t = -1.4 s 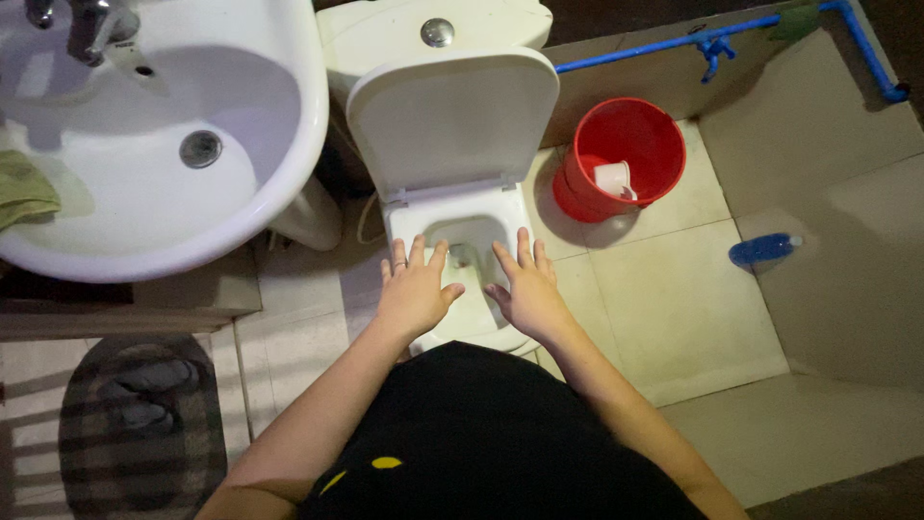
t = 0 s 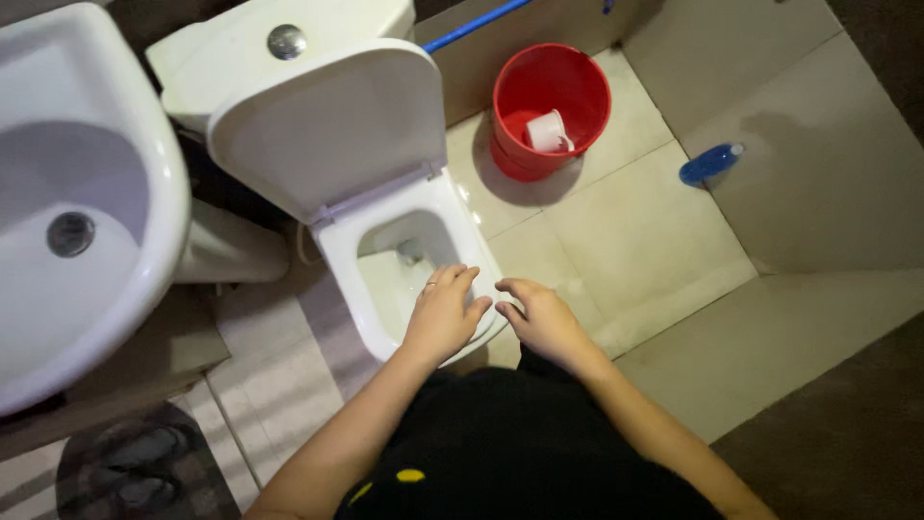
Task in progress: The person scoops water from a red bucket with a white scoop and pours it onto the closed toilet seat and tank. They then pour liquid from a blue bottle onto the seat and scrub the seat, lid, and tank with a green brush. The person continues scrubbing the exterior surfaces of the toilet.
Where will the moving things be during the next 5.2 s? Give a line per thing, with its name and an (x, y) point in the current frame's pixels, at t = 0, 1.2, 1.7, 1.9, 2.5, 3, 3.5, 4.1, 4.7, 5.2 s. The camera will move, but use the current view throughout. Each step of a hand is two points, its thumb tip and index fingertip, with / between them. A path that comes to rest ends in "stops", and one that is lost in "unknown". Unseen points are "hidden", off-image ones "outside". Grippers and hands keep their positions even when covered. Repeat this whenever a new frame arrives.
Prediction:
red bucket: (549, 108) (549, 108) (549, 108) (549, 108) (576, 127) (589, 125) (609, 101) (616, 90) stops
white water scoop: (547, 131) (547, 131) (547, 131) (547, 131) (547, 131) (547, 131) (547, 131) (547, 131) (547, 131) (606, 142)
left hand: (487, 301)/(474, 270) (705, 99)/(671, 80) (647, 90)/(615, 95) (620, 114)/(592, 128) (636, 98)/(618, 105) (610, 144)/(590, 150) (618, 134)/(603, 137) (636, 104)/(615, 112) (634, 131)/(617, 138) (590, 150)/(572, 143)
right hand: (497, 304)/(497, 284) (680, 71)/(678, 59) (663, 11)/outside outside (637, 100)/(636, 99) (640, 110)/(638, 116) (656, 109)/(674, 110) (630, 13)/(641, 16) (634, 114)/(633, 118) (590, 153)/(583, 157)

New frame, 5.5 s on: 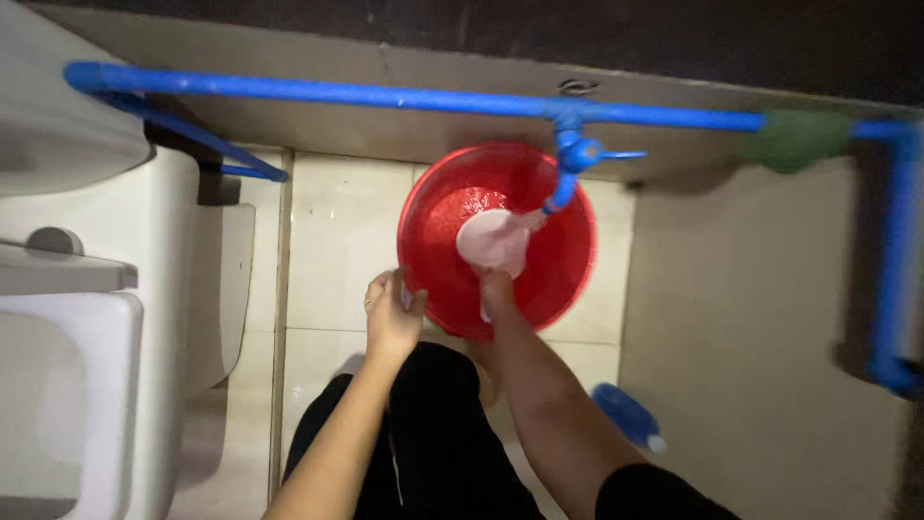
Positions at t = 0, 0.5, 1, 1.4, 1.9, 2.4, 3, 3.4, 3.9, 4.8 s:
white water scoop: (492, 244) (652, 306) hidden hidden hidden hidden hidden hidden hidden hidden
left hand: (423, 296)/(404, 268) (427, 369)/(405, 323) (385, 417)/(363, 359) (416, 357)/(387, 291) (390, 350)/(363, 294) (301, 363)/(268, 312) outside outside unknown
right hand: (488, 261)/(488, 260) (523, 258)/(505, 272) (545, 271)/(533, 279) (540, 266)/(533, 278) (548, 271)/(544, 286) (526, 334)/(514, 349) unknown

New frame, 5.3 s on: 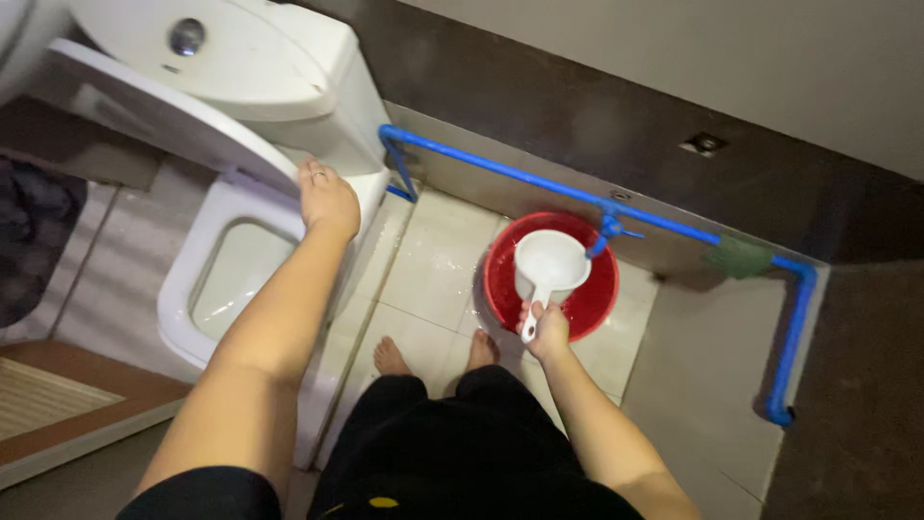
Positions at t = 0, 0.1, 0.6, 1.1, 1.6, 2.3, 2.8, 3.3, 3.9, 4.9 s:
white water scoop: (550, 266) (528, 269) (409, 258) (317, 259) (338, 211) (533, 312) (564, 287) (570, 286) (500, 294) (350, 266)
white toilet lid: (180, 118) (181, 124) (190, 267) (233, 278) stops
left hand: (343, 197)/(329, 177) (337, 205)/(323, 187) (308, 331)/(277, 309) (280, 308)/(273, 303) (264, 223)/(274, 211) (410, 294)/(412, 293) (469, 326)/(467, 321) (466, 334)/(463, 330) (398, 328)/(397, 329) (282, 296)/(285, 290)
right hand: (535, 299)/(530, 297) (518, 305)/(512, 300) (379, 355)/(377, 331) (273, 362)/(261, 328) (267, 333)/(257, 298) (511, 340)/(498, 340) (558, 329)/(549, 322) (561, 328)/(553, 318) (469, 347)/(473, 331) (311, 368)/(306, 332)

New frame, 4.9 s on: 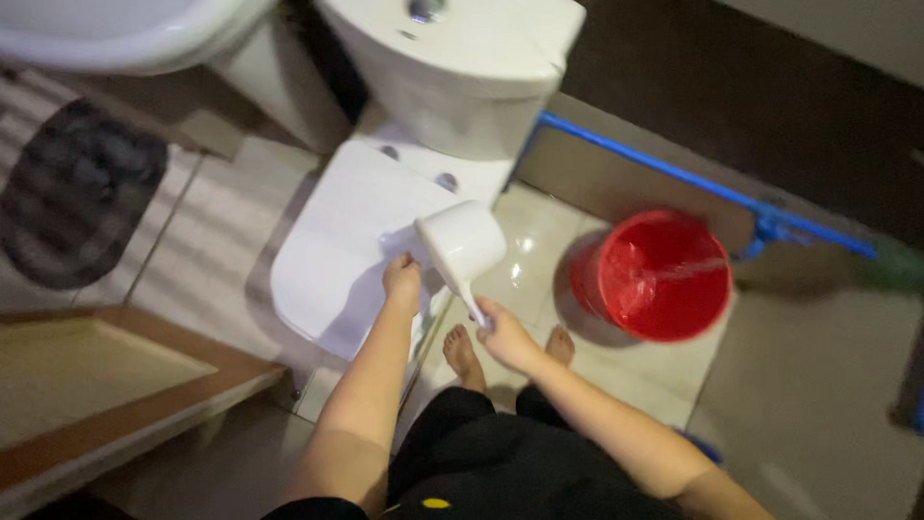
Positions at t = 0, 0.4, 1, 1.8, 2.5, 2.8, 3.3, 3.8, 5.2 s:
white water scoop: (461, 243) (593, 286) (621, 295) (615, 263) stops
bottle of blue liquid: (700, 446) (700, 446) (700, 446) (700, 446) (677, 437) (691, 433) (703, 401) (563, 374) (394, 291)
small white bottle cap: hidden (729, 458) (729, 458) (729, 458) (722, 440) (718, 430) (712, 412) (597, 405) (390, 216)
left hand: (416, 266)/(416, 261) (520, 310)/(520, 301) (624, 320)/(621, 312) (669, 374)/(663, 371) (652, 393)/(646, 385) (661, 385)/(655, 378) (659, 413)/(669, 364) (565, 369)/(550, 336) (418, 306)/(370, 283)
right hand: (479, 328)/(471, 293) (600, 324)/(597, 316) (686, 290)/(677, 294) (681, 408)/(682, 398) (675, 440)/(687, 449) (687, 430)/(701, 437) (698, 403)/(714, 400) (580, 408)/(597, 392) (413, 226)/(387, 221)

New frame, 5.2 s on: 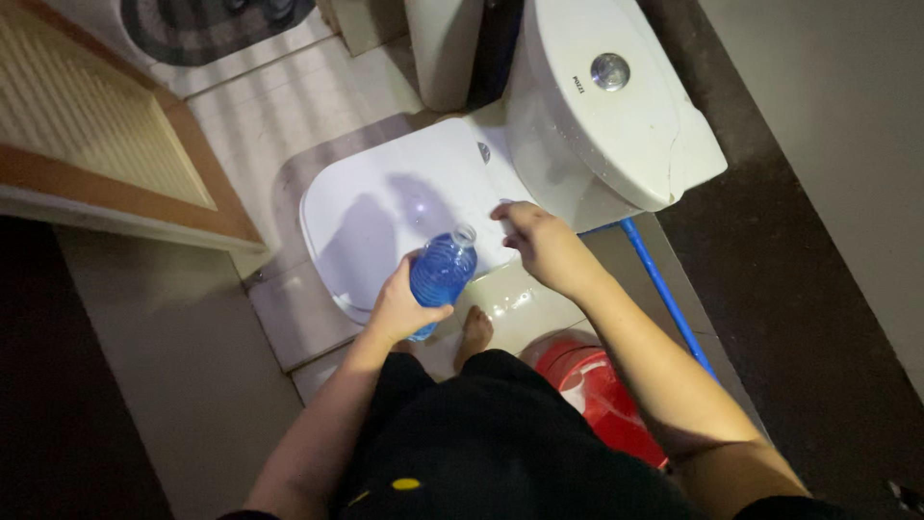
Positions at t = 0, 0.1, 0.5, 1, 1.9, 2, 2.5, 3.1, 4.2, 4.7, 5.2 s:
bottle of blue liquid: (439, 279) (434, 274) (422, 230) (425, 214) (419, 183) (405, 188) (397, 253) (569, 198) (733, 127) (720, 104) (729, 67)
small white bottle cap: (507, 220) (522, 240) (521, 293) (516, 291) (513, 286) (515, 288) (505, 288) (591, 269) (716, 241) (728, 221) (738, 220)
left hand: (451, 310)/(424, 254) (446, 301)/(419, 247) (423, 260)/(405, 210) (422, 246)/(409, 192) (420, 221)/(402, 174) (407, 224)/(384, 174) (398, 283)/(381, 236) (556, 235)/(547, 172) (672, 168)/(695, 97) (671, 155)/(670, 85) (674, 117)/(664, 55)
right hand: (516, 244)/(499, 221) (526, 249)/(513, 231) (522, 304)/(519, 286) (512, 298)/(512, 282) (509, 294)/(508, 277) (509, 296)/(508, 277) (503, 297)/(501, 278) (580, 277)/(584, 262) (700, 249)/(703, 232) (713, 231)/(712, 214) (722, 232)/(718, 213)

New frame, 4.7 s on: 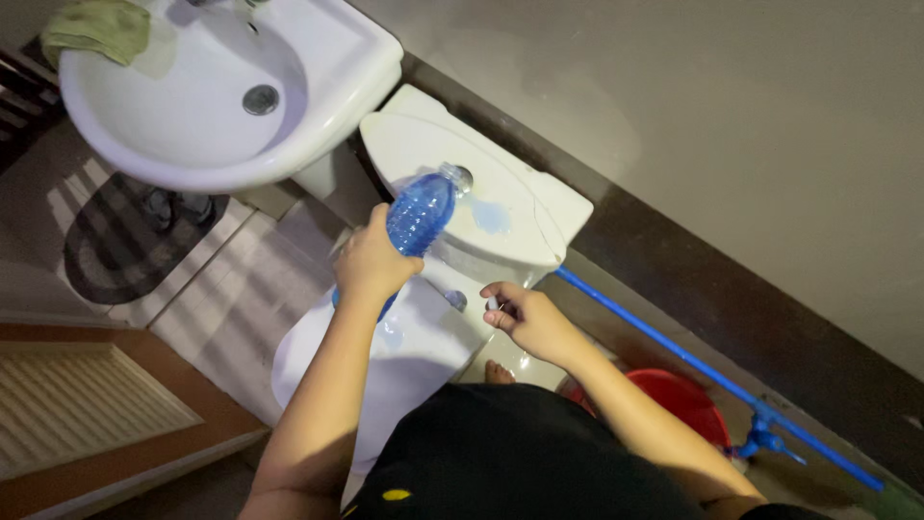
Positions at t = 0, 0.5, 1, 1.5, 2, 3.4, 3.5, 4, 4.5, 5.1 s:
bottle of blue liquid: (409, 228) (392, 199) (387, 237) (389, 362) (359, 454) (465, 497) (471, 480) (501, 417) (495, 401) (495, 401)
small white bottle cap: (492, 303) (498, 299) (503, 308) (458, 344) (364, 454) (484, 500) (488, 485) (498, 434) (504, 405) (504, 405)
left hand: (417, 267)/(388, 210) (408, 232)/(372, 188) (408, 269)/(365, 220) (402, 393)/(365, 348) (364, 486)/(346, 427) outside/(462, 463) (467, 508)/(465, 442) (478, 445)/(472, 417) (475, 445)/(466, 420) (410, 460)/(402, 437)
right hand: (484, 317)/(484, 298) (491, 315)/(488, 294) (496, 326)/(495, 305) (453, 362)/(451, 333) (387, 472)/(360, 450) (478, 501)/(493, 487) (479, 479)/(494, 468) (499, 428)/(504, 415) (495, 426)/(497, 410) (401, 489)/(407, 477)

